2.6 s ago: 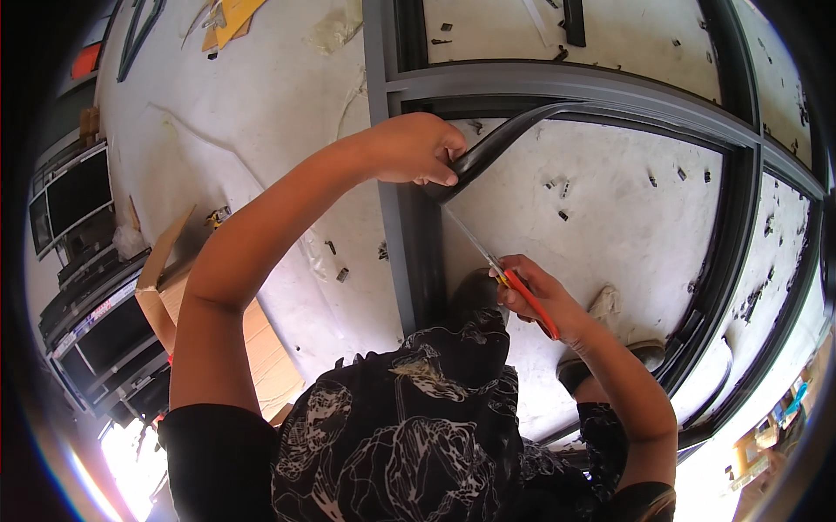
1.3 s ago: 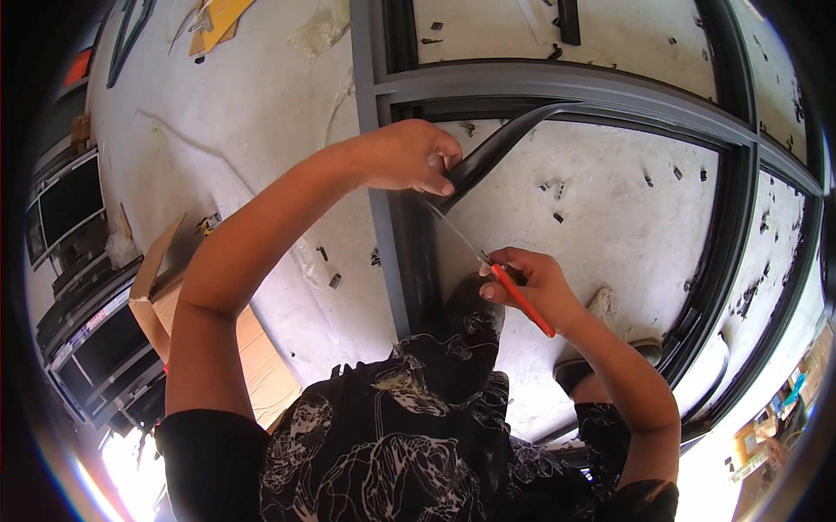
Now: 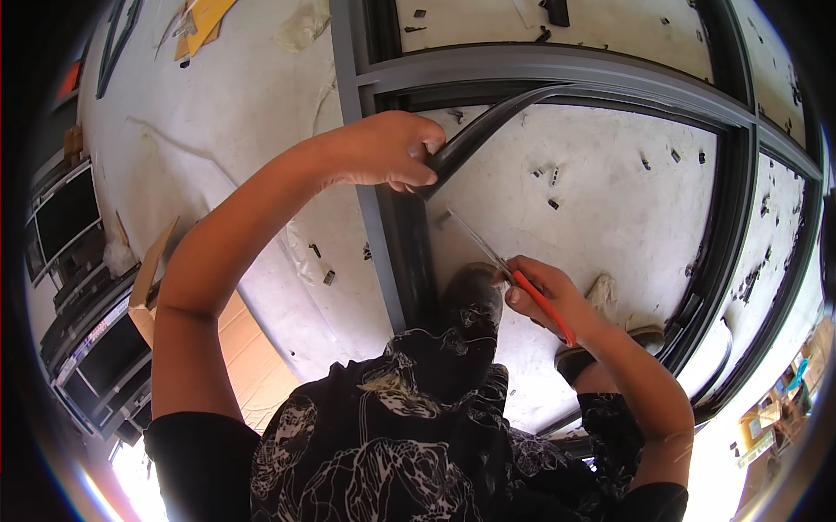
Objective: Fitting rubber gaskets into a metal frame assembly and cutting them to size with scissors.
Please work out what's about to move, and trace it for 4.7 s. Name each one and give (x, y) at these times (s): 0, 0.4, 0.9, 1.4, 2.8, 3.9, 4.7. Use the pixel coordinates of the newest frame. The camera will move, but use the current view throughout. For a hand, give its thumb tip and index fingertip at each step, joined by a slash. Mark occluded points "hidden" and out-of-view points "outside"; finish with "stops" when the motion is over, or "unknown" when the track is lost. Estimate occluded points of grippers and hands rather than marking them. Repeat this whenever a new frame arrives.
red and yellow handled scissors: (515, 275) (509, 259) (506, 258) (508, 267) (539, 307) (535, 297) (535, 297)
black rubber gasket strip: (507, 110) (509, 111) (510, 111) (508, 112) (501, 103) (483, 105) (595, 111)
left hand: (436, 179)/(420, 165) (443, 183)/(418, 168) (442, 182)/(418, 169) (443, 187)/(434, 178) (514, 184)/(508, 177) (424, 183)/(422, 159) (453, 106)/(474, 103)
right hand: (499, 297)/(499, 286) (491, 276)/(489, 272) (485, 277)/(490, 275) (484, 291)/(502, 280) (511, 316)/(520, 307) (500, 167)/(468, 132) (485, 107)/(481, 103)

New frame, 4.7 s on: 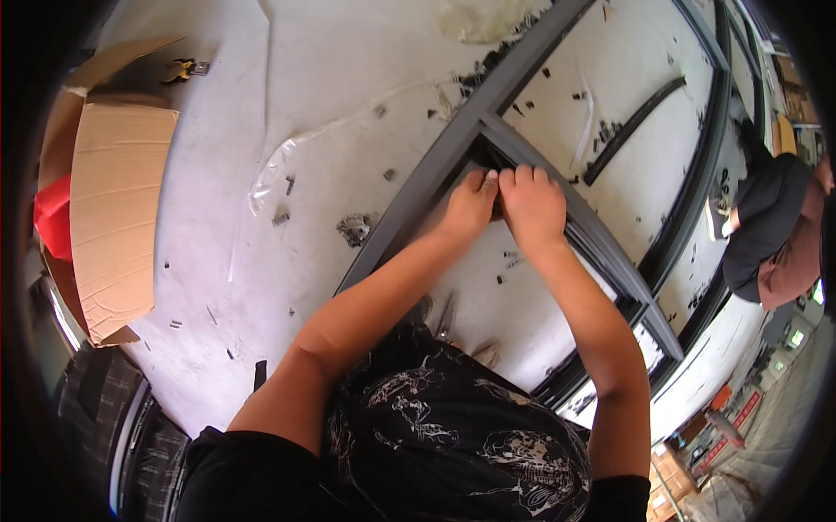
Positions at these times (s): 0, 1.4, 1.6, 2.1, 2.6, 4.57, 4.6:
black rubber gasket strip: (575, 240) (512, 184) (499, 181) (572, 226) (516, 177) (521, 184) (521, 184)
left hand: (495, 170)/(500, 176) (496, 151)/(495, 168) (489, 157)/(496, 161) (483, 162)/(494, 159) (478, 173)/(478, 160) (511, 165)/(526, 136) (512, 165)/(527, 136)
right hand: (511, 188)/(513, 184) (521, 166)/(527, 160) (497, 145)/(513, 127) (498, 156)/(516, 136) (519, 186)/(544, 148) (537, 188)/(559, 178) (535, 188)/(559, 174)

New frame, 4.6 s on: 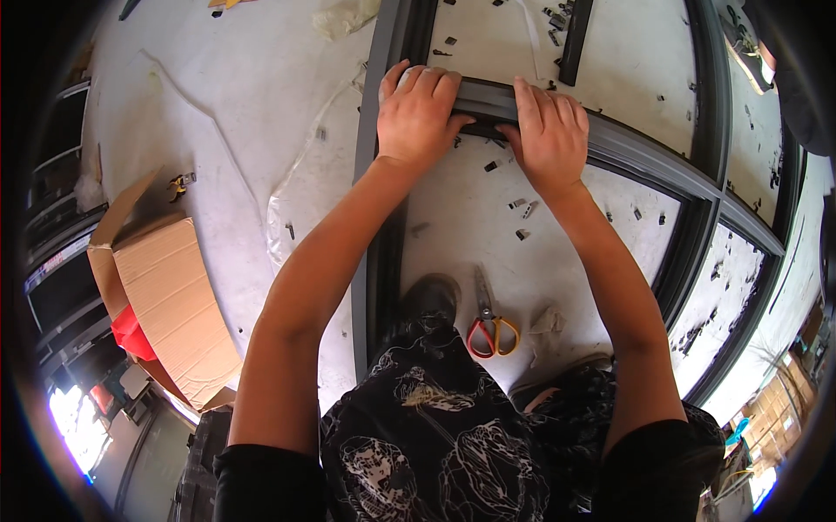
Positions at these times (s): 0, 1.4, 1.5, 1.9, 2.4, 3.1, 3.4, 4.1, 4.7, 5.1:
black rubber gasket strip: (486, 129) (475, 125) (476, 126) (465, 122) (453, 123) (520, 133) (522, 135) stops
left hand: (469, 115)/(459, 78) (451, 111)/(468, 78) (451, 113)/(467, 79) (450, 120)/(456, 72) (435, 108)/(438, 73) (497, 139)/(511, 86) (497, 132)/(504, 89) (507, 130)/(505, 88) stops
right hand: (508, 124)/(519, 96) (497, 110)/(491, 82) (489, 122)/(483, 86) (480, 114)/(485, 88) (477, 109)/(479, 94) (550, 148)/(547, 143) (548, 148)/(549, 153) (552, 137)/(553, 134) (534, 140)/(554, 106) (542, 141)/(559, 109)

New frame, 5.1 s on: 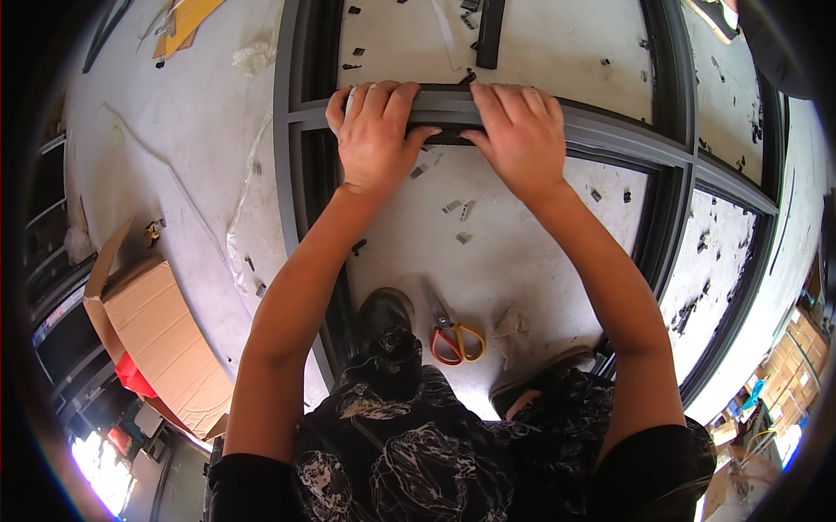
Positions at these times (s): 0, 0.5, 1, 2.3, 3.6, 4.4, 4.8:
black rubber gasket strip: (451, 136) (459, 134) (440, 132) (428, 139) (457, 130) (436, 134) (434, 137)
left hand: (432, 126)/(415, 89) (439, 124)/(413, 85) (426, 143)/(426, 83) (410, 129)/(408, 85) (418, 127)/(400, 80) (423, 127)/(417, 85) (425, 125)/(413, 86)
right hand: (470, 134)/(479, 97) (478, 129)/(487, 91) (463, 113)/(451, 87) (447, 112)/(442, 93) (490, 132)/(498, 83) (450, 121)/(446, 89) (452, 130)/(444, 86)

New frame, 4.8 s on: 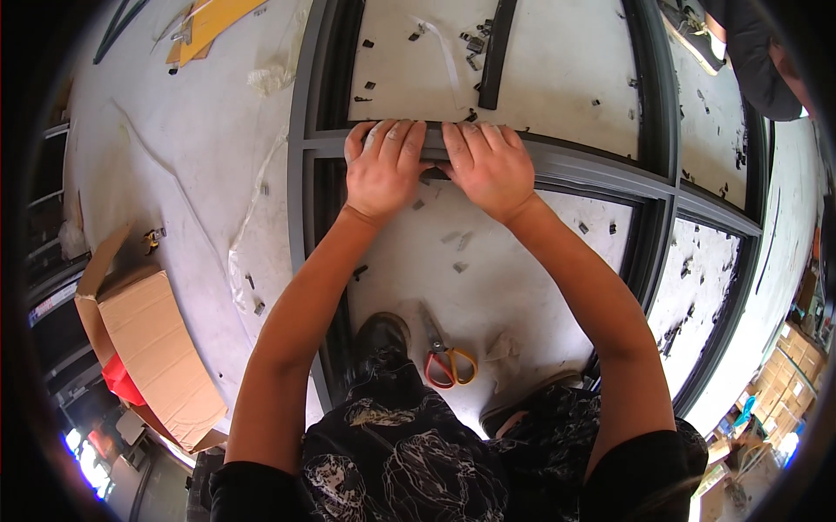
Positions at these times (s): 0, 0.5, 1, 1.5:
right hand: (453, 166)/(449, 125) (454, 151)/(444, 120) (450, 152)/(445, 131) (445, 150)/(444, 130)

